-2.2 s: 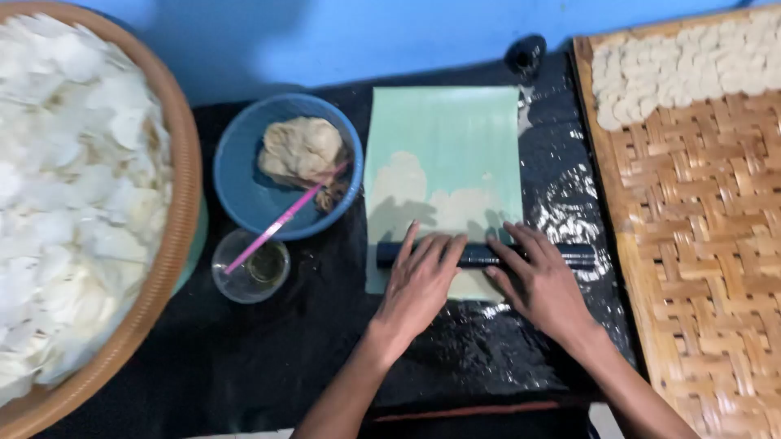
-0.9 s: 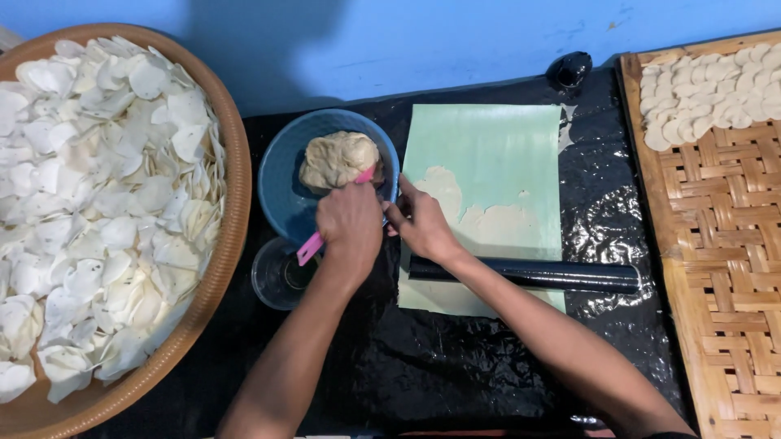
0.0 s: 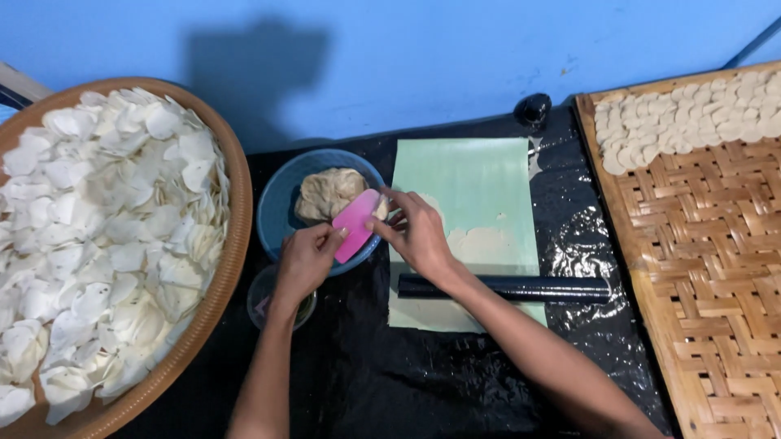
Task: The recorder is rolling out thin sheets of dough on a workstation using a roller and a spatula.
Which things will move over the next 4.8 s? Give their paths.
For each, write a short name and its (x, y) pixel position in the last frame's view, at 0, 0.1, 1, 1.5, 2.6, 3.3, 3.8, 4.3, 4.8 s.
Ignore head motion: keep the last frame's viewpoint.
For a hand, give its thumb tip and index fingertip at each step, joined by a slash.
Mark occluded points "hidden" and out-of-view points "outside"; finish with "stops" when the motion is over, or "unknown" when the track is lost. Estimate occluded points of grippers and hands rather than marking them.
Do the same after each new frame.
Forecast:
black rolling pin: (504, 288) (504, 288) (508, 238) (497, 233) (493, 278) (492, 305) (489, 268) (491, 299) (488, 284)
pink spatula: (344, 234) (352, 235) (300, 249) stops
small lump of dough: (381, 209) (391, 205) (562, 282) (523, 265) stops
left hand: (345, 231)/(336, 247) (350, 234)/(344, 243) (470, 274)/(454, 242) (466, 274)/(449, 241) (480, 295)/(491, 263) (485, 322)/(484, 289) (480, 283)/(486, 248) (464, 324)/(482, 297) (487, 301)/(480, 270)
right hand: (371, 225)/(390, 180) (385, 213)/(388, 184) (562, 298)/(564, 280) (550, 299)/(552, 282) (540, 260)/(549, 227) (547, 333)/(555, 291) (536, 280)/(554, 239) (549, 347)/(550, 308) (554, 272)/(556, 260)

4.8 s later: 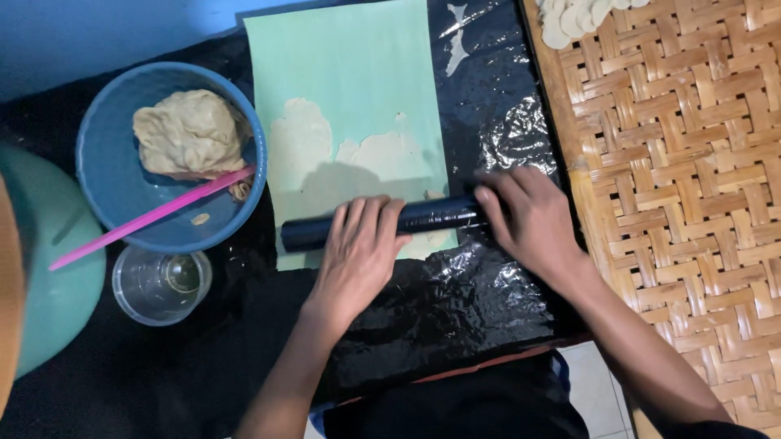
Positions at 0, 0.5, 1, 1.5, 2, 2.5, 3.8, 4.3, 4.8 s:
black rolling pin: (406, 219) (408, 233) (413, 268) (412, 210) (408, 179) (408, 211) (416, 228) (407, 185) (409, 203)
left hand: (409, 238)/(397, 203) (421, 265)/(390, 211) (386, 282)/(389, 250) (397, 233)/(391, 195) (409, 203)/(392, 149) (412, 232)/(395, 186) (397, 247)/(400, 215) (412, 162)/(380, 123) (421, 213)/(383, 163)
right hand: (482, 192)/(485, 175) (468, 224)/(489, 170) (492, 284)/(482, 250) (469, 204)/(473, 163) (458, 138)/(468, 98) (466, 191)/(478, 144) (476, 236)/(486, 193) (454, 153)/(466, 109) (460, 202)/(473, 152)

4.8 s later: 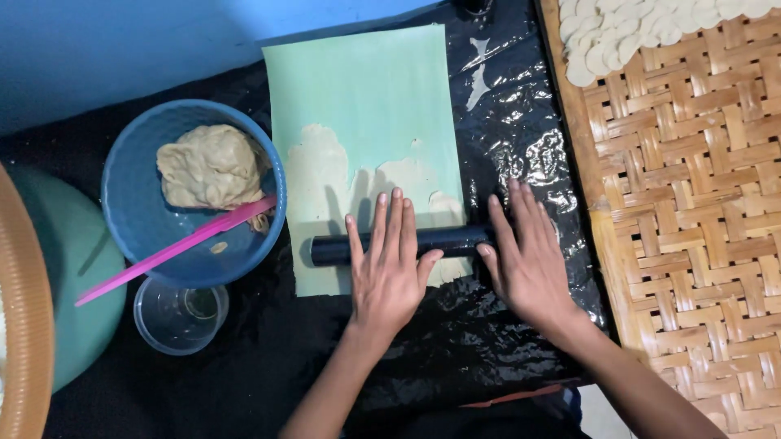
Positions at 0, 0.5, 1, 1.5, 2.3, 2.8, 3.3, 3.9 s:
black rolling pin: (430, 243) (426, 194) (422, 174) (426, 235) (413, 149) (415, 195) (421, 251) (422, 231)
left hand: (441, 252)/(404, 200) (427, 139)/(390, 86) (429, 196)/(415, 159) (423, 252)/(411, 216) (417, 140)/(400, 108) (426, 217)/(405, 165) (435, 305)/(408, 257) (440, 219)/(407, 172)
right hand: (481, 244)/(497, 193) (467, 156)/(475, 113) (492, 80)/(514, 52) (476, 234)/(487, 200) (486, 56)/(496, 60) (459, 131)/(482, 93) (481, 266)/(499, 216) (478, 212)/(491, 166)

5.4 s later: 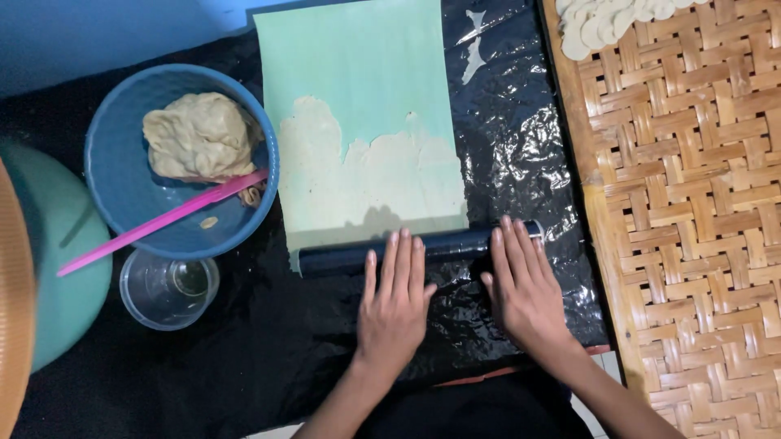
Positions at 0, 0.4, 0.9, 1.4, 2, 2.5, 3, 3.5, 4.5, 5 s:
black rolling pin: (421, 248) (418, 228) (420, 244) (423, 276) (421, 201) (426, 228) (423, 189) (421, 188) (417, 117) (410, 118)
pink spatula: (164, 221) (164, 221) (164, 221) (164, 221) (164, 221) (164, 221) (164, 221) (164, 221) (165, 219) (358, 255)
left hand: (436, 285)/(415, 240) (430, 247)/(405, 198) (424, 272)/(413, 232) (403, 293)/(409, 272) (415, 175)/(384, 128) (426, 240)/(394, 190) (422, 159)/(382, 106) (417, 197)/(393, 151) (189, 210)/(161, 188) (368, 277)/(357, 265)
right hand: (485, 271)/(500, 229) (480, 234)/(496, 188) (490, 265)/(498, 223) (492, 293)/(518, 255) (474, 176)/(488, 131) (474, 233)/(499, 181) (461, 165)/(491, 112) (450, 202)/(466, 151) (439, 52)/(453, 27) (437, 44)/(462, 27)

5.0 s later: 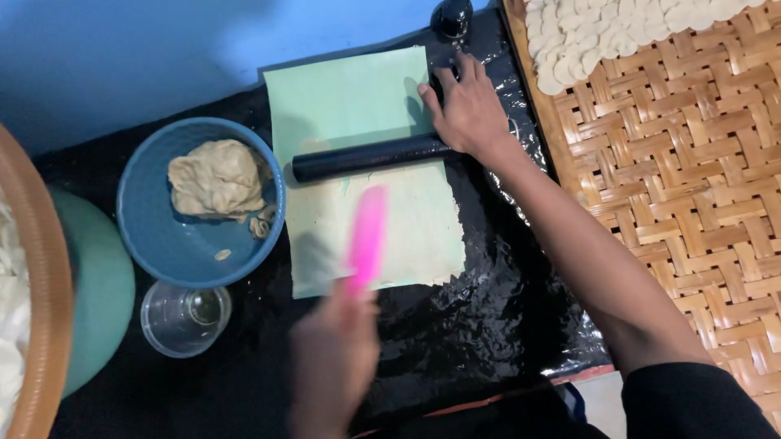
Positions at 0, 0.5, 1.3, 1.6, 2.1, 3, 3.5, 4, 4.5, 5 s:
pink spatula: (358, 278) (439, 257) (484, 265) (448, 289) (458, 288) (387, 291) (395, 293) (459, 307) (461, 376) (470, 317)
dough trimmings: hidden hidden (475, 209) (472, 215) (472, 228) (482, 244) (482, 244) (485, 266) (488, 276) (481, 232)
left hand: (366, 296)/(356, 286) (441, 254)/(437, 250) (483, 272)/(475, 281) (452, 287)/(453, 291) (461, 282)/(457, 288) (402, 294)/(395, 285) (403, 291)/(390, 296) (462, 309)/(452, 320) (462, 365)/(466, 389) (470, 296)/(480, 320)
right hand: (422, 87)/(444, 71) (422, 90)/(443, 78) (421, 93)/(442, 81) (422, 94)/(442, 82) (420, 92)/(441, 82) (423, 93)/(443, 85) (422, 92)/(442, 84) (422, 91)/(440, 80) (439, 100)/(440, 98) (506, 227)/(487, 200)

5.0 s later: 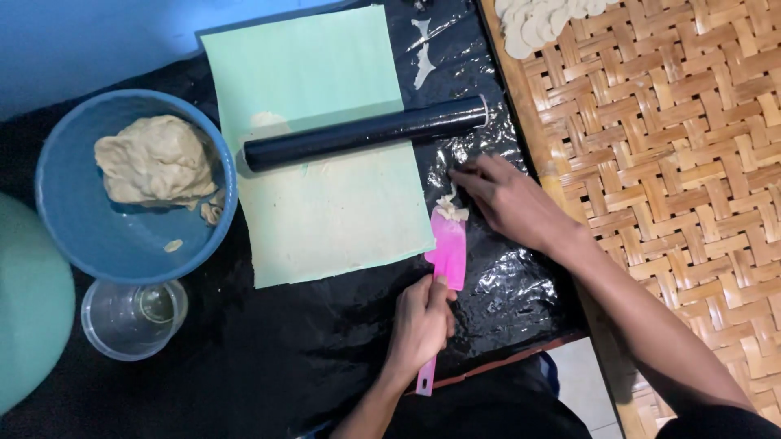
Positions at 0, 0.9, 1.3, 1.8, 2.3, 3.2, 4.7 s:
black rolling pin: (366, 133) (366, 133) (366, 133) (366, 133) (366, 133) (366, 133) (370, 214)
pink spatula: (442, 296) (412, 336) (356, 351) (309, 352) (267, 386) (263, 280) (248, 277)
green sheet with rolled dough: (318, 146) (318, 146) (318, 146) (318, 146) (318, 146) (349, 159) (368, 200)
dough trimmings: (450, 209) (398, 187) (328, 130) (309, 158) (323, 166) (323, 166) hidden
left hand: (441, 276)/(452, 300) (419, 327)/(414, 336) (360, 337)/(358, 346) (311, 335)/(306, 353) (310, 381)/(288, 350) (278, 265)/(272, 273) (344, 239)/(335, 196)
right hand: (475, 202)/(453, 174) (401, 193)/(396, 183) (330, 133)/(322, 129) (310, 171)/(294, 167) (311, 190)/(298, 176) (465, 221)/(469, 223) (412, 233)/(404, 181)

